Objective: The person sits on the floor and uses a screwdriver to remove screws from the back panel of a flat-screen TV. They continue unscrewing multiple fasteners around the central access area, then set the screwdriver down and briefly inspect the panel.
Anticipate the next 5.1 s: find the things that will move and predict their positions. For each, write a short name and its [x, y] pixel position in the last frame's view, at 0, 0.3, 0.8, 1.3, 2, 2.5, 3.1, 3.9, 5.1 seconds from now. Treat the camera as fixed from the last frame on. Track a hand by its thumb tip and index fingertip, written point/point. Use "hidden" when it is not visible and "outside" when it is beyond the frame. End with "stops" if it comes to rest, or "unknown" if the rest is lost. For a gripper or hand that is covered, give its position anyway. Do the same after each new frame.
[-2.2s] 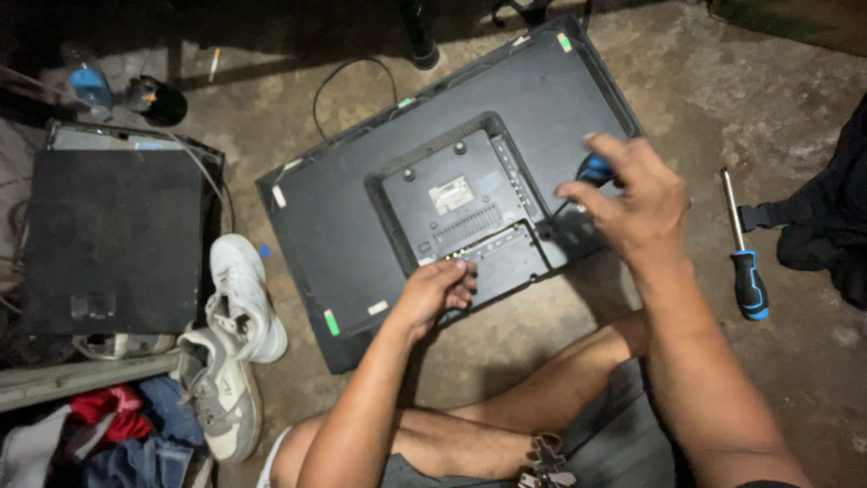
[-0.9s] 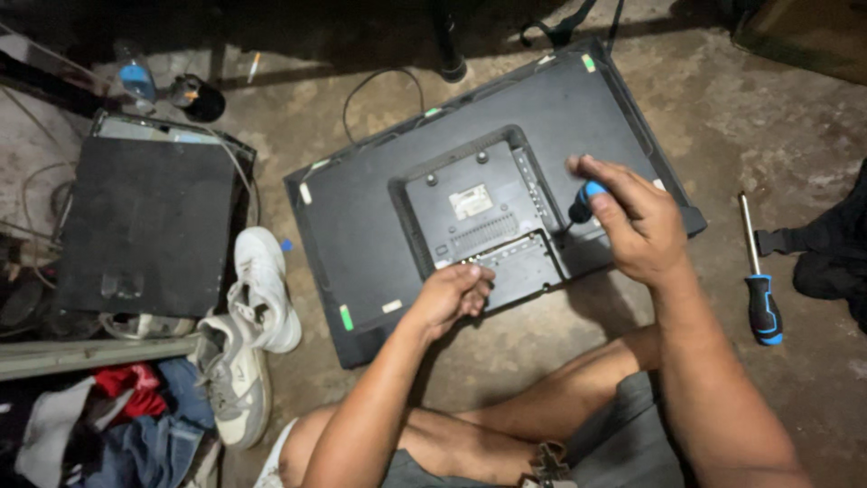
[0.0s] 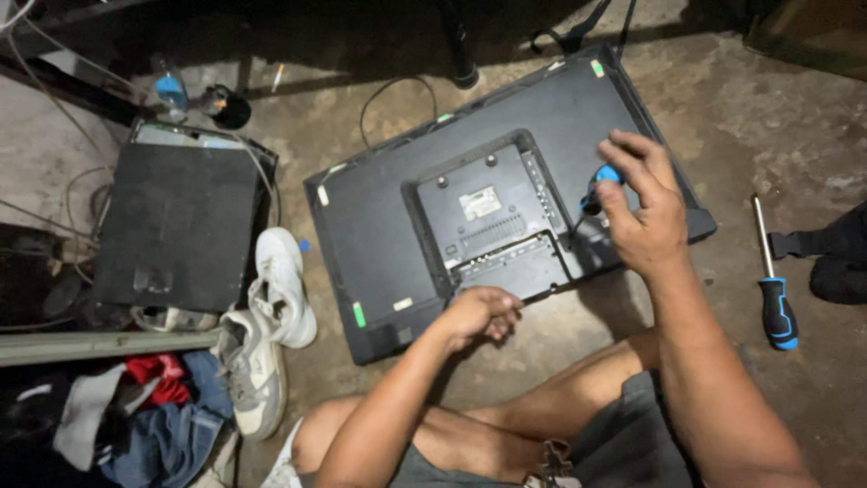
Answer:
blue and black screwdriver: [593, 201] [588, 202] [590, 213] [592, 204] [602, 201] [608, 201] [624, 215] [540, 116] [506, 107]
left hand: [508, 301]/[518, 306] [520, 312]/[527, 318] [528, 284]/[526, 302] [584, 230]/[581, 220] [596, 223]/[584, 210] [529, 235]/[529, 235] [538, 235]/[557, 247] [505, 173]/[510, 169] [512, 162]/[516, 159]
right hand: [602, 182]/[604, 151] [584, 197]/[591, 165] [599, 192]/[602, 165] [580, 209]/[597, 165] [578, 212]/[607, 155] [622, 192]/[633, 139] [669, 204]/[684, 152] [562, 105]/[565, 57] [496, 109]/[503, 65]

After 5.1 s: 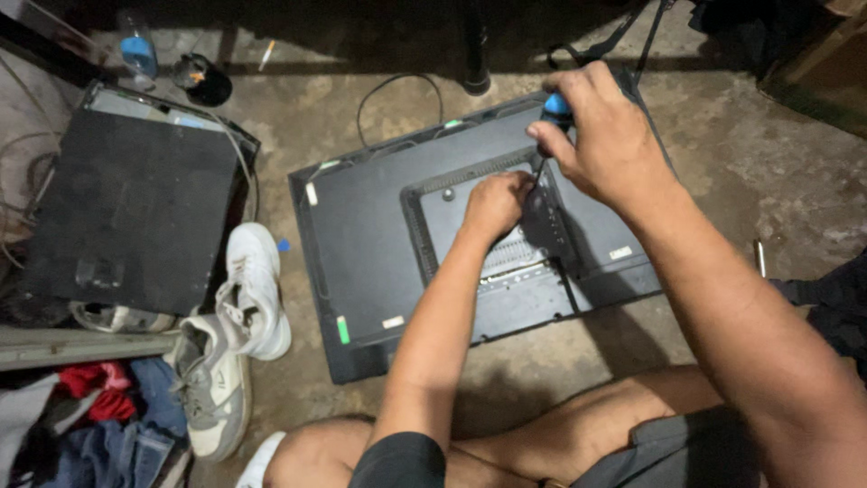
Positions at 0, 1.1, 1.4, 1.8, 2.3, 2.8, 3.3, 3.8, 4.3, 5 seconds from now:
blue and black screwdriver: [550, 130] [555, 130] [555, 125] [559, 142] [568, 189] [565, 191] [558, 194] [558, 188] [569, 187] [552, 197]
black flat-screen TV: [489, 228] [489, 228] [489, 228] [495, 238] [498, 247] stops
left hand: [527, 185]/[531, 181] [521, 197]/[526, 172] [521, 193]/[522, 166] [529, 192]/[525, 174] [531, 222]/[531, 198] [544, 216]/[541, 201] [545, 213]/[538, 212] [540, 220]/[537, 216] [549, 218]/[538, 216] [547, 216]/[541, 211]
right hand: [537, 130]/[554, 82] [548, 134]/[563, 89] [542, 124]/[574, 78] [544, 131]/[587, 91] [557, 182]/[601, 160] [552, 169]/[572, 136] [557, 183]/[557, 154] [562, 188]/[559, 149] [558, 172]/[586, 145] [569, 200]/[550, 173]

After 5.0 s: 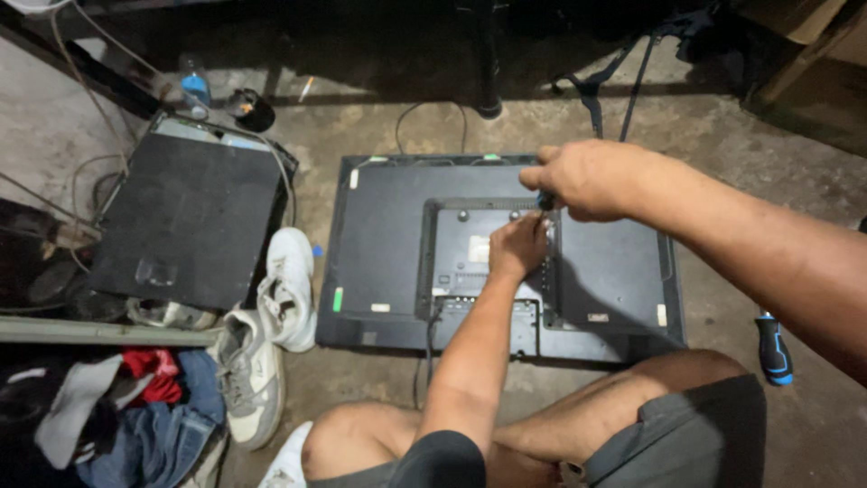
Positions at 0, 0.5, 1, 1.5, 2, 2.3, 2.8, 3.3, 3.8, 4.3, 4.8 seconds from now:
blue and black screwdriver: [545, 199] [547, 198] [547, 182] [549, 185] [540, 188] [509, 165] [504, 126] stops
left hand: [546, 220]/[540, 216] [544, 221]/[540, 219] [547, 217]/[540, 220] [544, 221]/[541, 216] [546, 219]/[538, 217] [545, 223]/[537, 224] [543, 218]/[531, 220] [545, 215]/[535, 217] [554, 222]/[566, 231] [506, 192]/[521, 208] [476, 204]/[488, 223]
right hand: [558, 201]/[541, 178] [559, 194]/[542, 167] [536, 161]/[537, 136] [539, 125]/[531, 115] [532, 131]/[520, 141] [529, 176]/[541, 158] [605, 160]/[606, 154] [693, 222]/[699, 214] [615, 227]/[621, 224] [580, 140]/[581, 133] [542, 125]/[544, 120]

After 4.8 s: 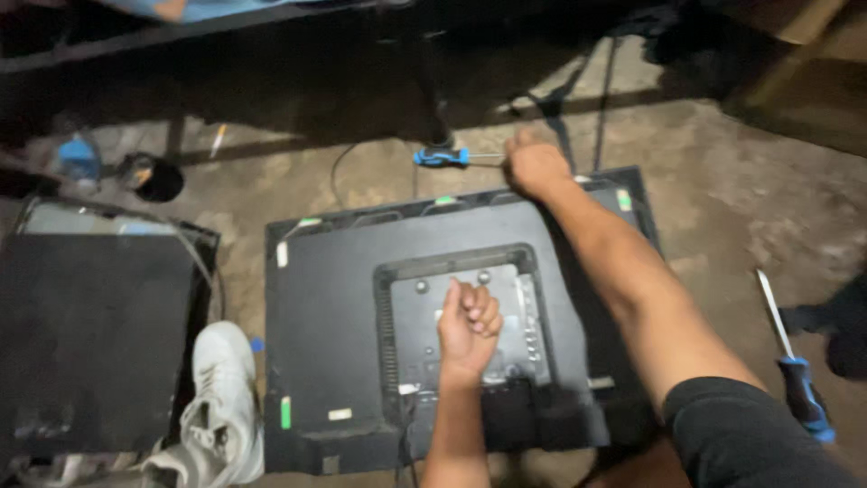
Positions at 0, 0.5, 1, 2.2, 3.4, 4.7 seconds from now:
blue and black screwdriver: [466, 159] [815, 289] outside outside [602, 262] [594, 257]
left hand: [450, 280]/[466, 303] [643, 258]/[649, 260] [764, 233]/[768, 224] [483, 245]/[473, 229] [488, 278]/[483, 263] [551, 283]/[551, 271]
right hand: [517, 162]/[519, 154] [766, 277]/[772, 277] [846, 315]/[806, 324] outside [587, 259]/[608, 233] [559, 263]/[593, 221]

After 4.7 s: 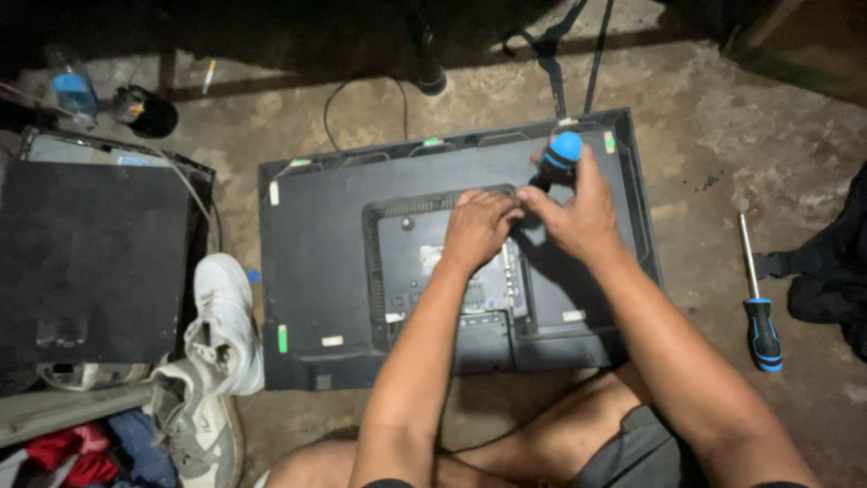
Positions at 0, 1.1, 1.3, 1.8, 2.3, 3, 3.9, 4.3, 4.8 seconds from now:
blue and black screwdriver: [546, 176] [559, 175] [564, 175] [524, 187] [529, 188] [505, 187] [502, 197] [507, 203] [517, 193]
left hand: [519, 215]/[519, 204] [477, 187]/[479, 177] [478, 187]/[480, 176] [518, 214]/[517, 203] [522, 215]/[517, 203] [517, 211]/[510, 207] [517, 216]/[511, 209] stops
right hand: [520, 190]/[552, 144] [558, 172]/[589, 117] [568, 174]/[591, 121] [522, 192]/[517, 152] [521, 183]/[518, 155] [494, 177]/[509, 153] [518, 195]/[501, 169] [510, 207]/[491, 176] [522, 192]/[531, 166]

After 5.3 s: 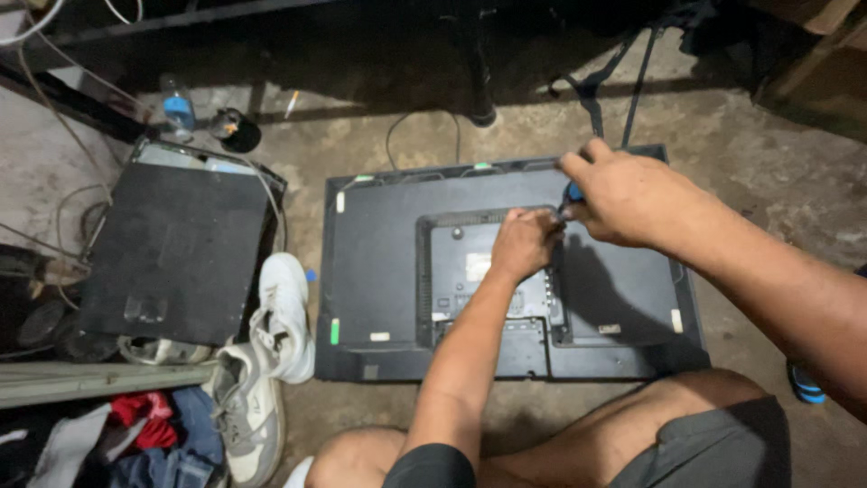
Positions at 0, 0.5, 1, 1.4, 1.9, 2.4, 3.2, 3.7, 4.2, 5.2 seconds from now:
blue and black screwdriver: [568, 206] [602, 213] [650, 209] [671, 218] [626, 233] [616, 242] [592, 246] [557, 266] [567, 263] [591, 259]
left hand: [561, 237]/[560, 220] [535, 225]/[543, 204] [569, 242]/[565, 219] [542, 213]/[540, 206] [550, 259]/[551, 248] [570, 271]/[568, 265] [563, 276]/[561, 270] [557, 277]/[552, 271] [570, 272]/[556, 270] [565, 276]/[557, 266]
right hand: [580, 210]/[566, 171] [602, 208]/[624, 163] [688, 202]/[709, 163] [711, 203]/[726, 169] [646, 220]/[651, 190] [627, 234]/[630, 201] [573, 243]/[601, 211] [566, 280]/[550, 257] [568, 262]/[584, 224] [574, 265]/[611, 221]

